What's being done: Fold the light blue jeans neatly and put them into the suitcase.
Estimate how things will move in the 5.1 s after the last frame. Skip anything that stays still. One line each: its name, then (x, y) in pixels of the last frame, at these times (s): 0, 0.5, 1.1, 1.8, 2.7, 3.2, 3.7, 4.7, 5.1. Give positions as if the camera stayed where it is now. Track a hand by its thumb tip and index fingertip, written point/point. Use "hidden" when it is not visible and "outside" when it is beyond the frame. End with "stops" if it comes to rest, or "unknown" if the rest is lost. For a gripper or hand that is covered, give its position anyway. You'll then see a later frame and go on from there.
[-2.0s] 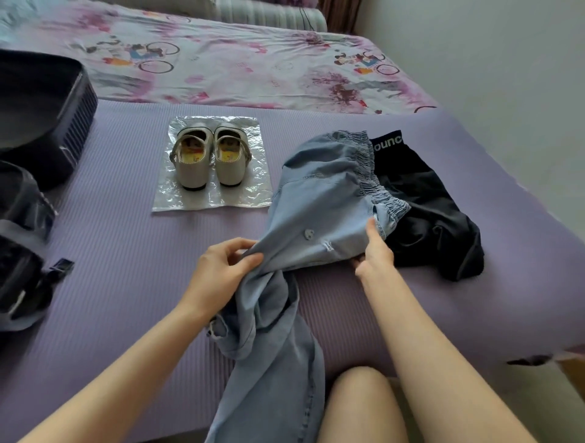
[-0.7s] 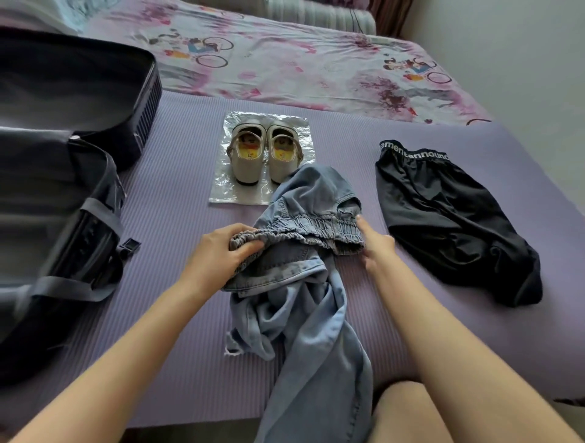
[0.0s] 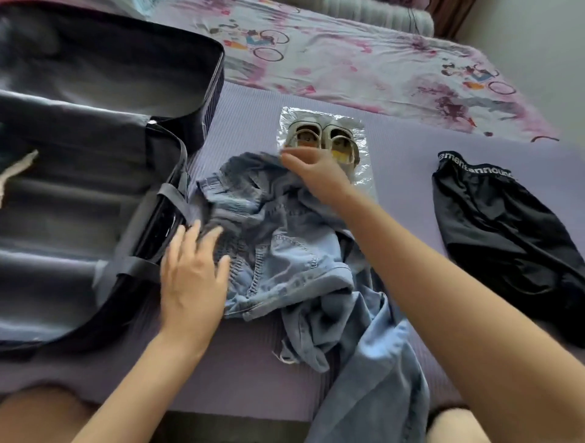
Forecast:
light blue jeans: (306, 274) (322, 250) (330, 236) (347, 251) (371, 260) (375, 260) (376, 260) (399, 275) (389, 281)
left hand: (224, 257)/(215, 228) (370, 293)/(366, 265) (352, 292)/(342, 282) (363, 319)/(350, 310) (448, 363)/(415, 291) (481, 381)/(450, 315) (467, 359)/(449, 310) (420, 352)/(380, 297) (384, 375)/(378, 337)
right hand: (282, 157)/(280, 155) (386, 322)/(394, 329) (450, 237)/(458, 230) (533, 298)/(509, 273) (561, 331)/(548, 322) (575, 296)/(573, 293) outside outside (510, 309)/(517, 282)

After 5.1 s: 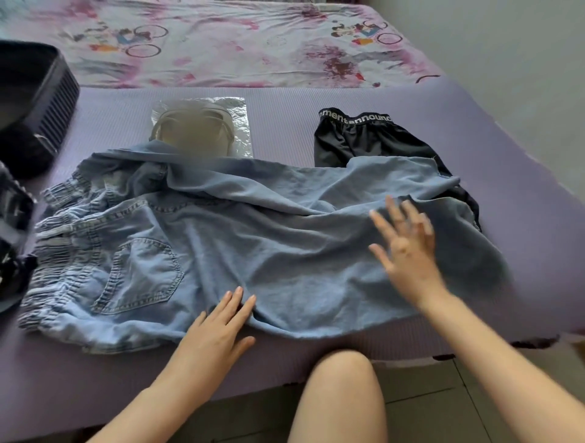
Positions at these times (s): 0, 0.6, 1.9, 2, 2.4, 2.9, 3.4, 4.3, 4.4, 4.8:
light blue jeans: (251, 247) (248, 256) (192, 258) (197, 252) (193, 260) (198, 244) (185, 248) (221, 240) (215, 241) (192, 259)
left hand: (252, 338)/(252, 304) (82, 386)/(94, 355) (4, 331)/outside (6, 324)/outside (38, 309)/(27, 311) (82, 306)/(73, 306) (43, 312)/(23, 278) (119, 286)/(117, 271) (119, 285)/(114, 266) outside/(43, 233)
right hand: (369, 242)/(373, 215) (234, 343)/(229, 340) (37, 402)/(44, 321) (74, 380)/(53, 340) (82, 321)/(63, 308) (52, 264)/(77, 238) (78, 218)/(71, 213) (163, 135)/(165, 132) (145, 132)/(146, 128) (187, 295)/(183, 299)

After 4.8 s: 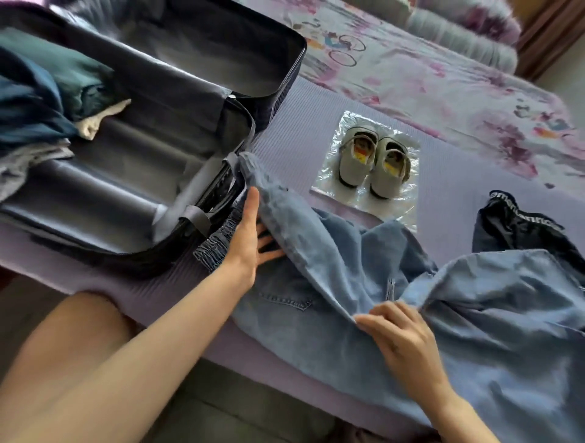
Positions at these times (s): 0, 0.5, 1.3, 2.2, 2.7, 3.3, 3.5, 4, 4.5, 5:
light blue jeans: (402, 297) (424, 325) (416, 338) (399, 328) (397, 333) (421, 337) (414, 333) (417, 339) (432, 344) (473, 363)
left hand: (256, 190)/(280, 202) (257, 245)/(252, 236) (215, 252)/(212, 256) (347, 346)/(342, 305) (340, 354)/(331, 310) (416, 386)/(409, 327) (410, 375)/(407, 321) (473, 358)/(461, 319) outside/(579, 397) outside/(581, 408)
right hand: (369, 318)/(358, 317) (401, 360)/(394, 361) (384, 391)/(376, 388) (478, 334)/(478, 333) (560, 325)/(553, 332) (580, 419)/outside (531, 357)/(577, 361) outside outside outside

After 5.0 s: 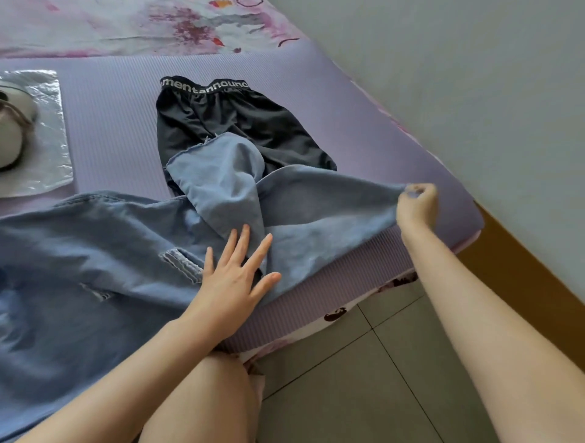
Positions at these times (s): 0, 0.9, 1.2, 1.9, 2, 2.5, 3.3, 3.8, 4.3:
light blue jeans: (114, 288) (117, 286) (117, 285) (108, 297) (104, 305) (103, 305) (112, 305) (122, 302) (96, 308)
left hand: (274, 273)/(269, 229) (267, 287)/(265, 246) (268, 282)/(266, 241) (126, 276)/(100, 239) (128, 296)/(112, 254) (132, 288)/(117, 252) (189, 329)/(184, 297) (210, 315)/(212, 273) (132, 310)/(120, 258)
right hand: (408, 191)/(409, 191) (339, 205)/(358, 210) (362, 149)/(366, 147) (167, 201)/(188, 174) (182, 199)/(199, 184) (371, 171)/(371, 172) (351, 201)/(375, 212) (392, 210)/(395, 215) (324, 191)/(328, 174)

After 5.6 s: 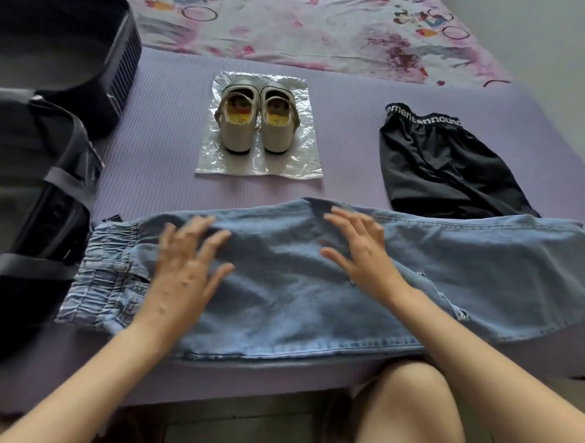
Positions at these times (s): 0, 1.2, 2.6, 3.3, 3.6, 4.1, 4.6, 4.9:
light blue jeans: (320, 279) (321, 290) (332, 284) stops
left hand: (232, 263)/(222, 234) (237, 310)/(226, 267) (429, 271)/(413, 230) (404, 289)/(391, 252) (382, 294)/(366, 251) (239, 224)/(218, 193) (209, 261)/(191, 227) (190, 293)/(178, 269)
right hand: (321, 248)/(326, 217) (367, 309)/(382, 264) (536, 239)/(541, 233) (479, 272)/(503, 242) (466, 276)/(490, 249) (333, 223)/(332, 193) (264, 240)/(272, 206) (221, 295)/(238, 249)

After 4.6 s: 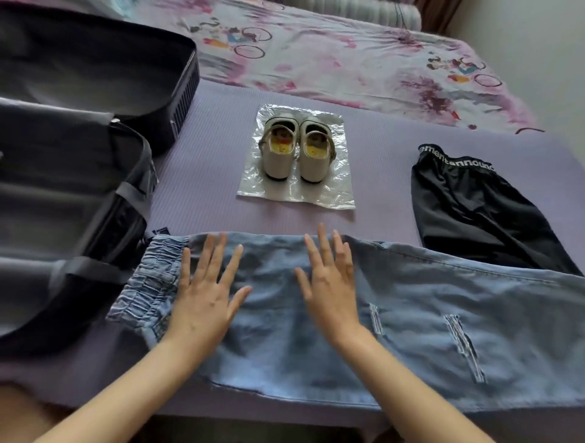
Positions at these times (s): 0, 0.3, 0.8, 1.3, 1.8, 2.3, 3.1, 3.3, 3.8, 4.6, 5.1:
light blue jeans: (356, 320) (356, 320) (356, 320) (355, 317) (369, 327) (421, 330) (436, 333) (395, 329) (347, 335) (347, 335) (341, 331)
left hand: (247, 281)/(232, 246) (226, 309)/(213, 284) (129, 354)/(106, 333) (154, 319)/(150, 311) (216, 327)/(187, 306) (295, 362)/(296, 332) (304, 354)/(299, 355) (248, 335)/(249, 331) (215, 330)/(208, 285) (362, 339)/(363, 303) (407, 411)/(413, 395)
right hand: (299, 265)/(309, 233) (255, 314)/(273, 271) (195, 397)/(211, 332) (222, 409)/(218, 373) (250, 314)/(245, 298) (336, 286)/(342, 279) (312, 262)/(321, 242) (281, 238)/(285, 229) (250, 282)/(267, 241) (531, 375)/(559, 363) (568, 384)/(562, 394)

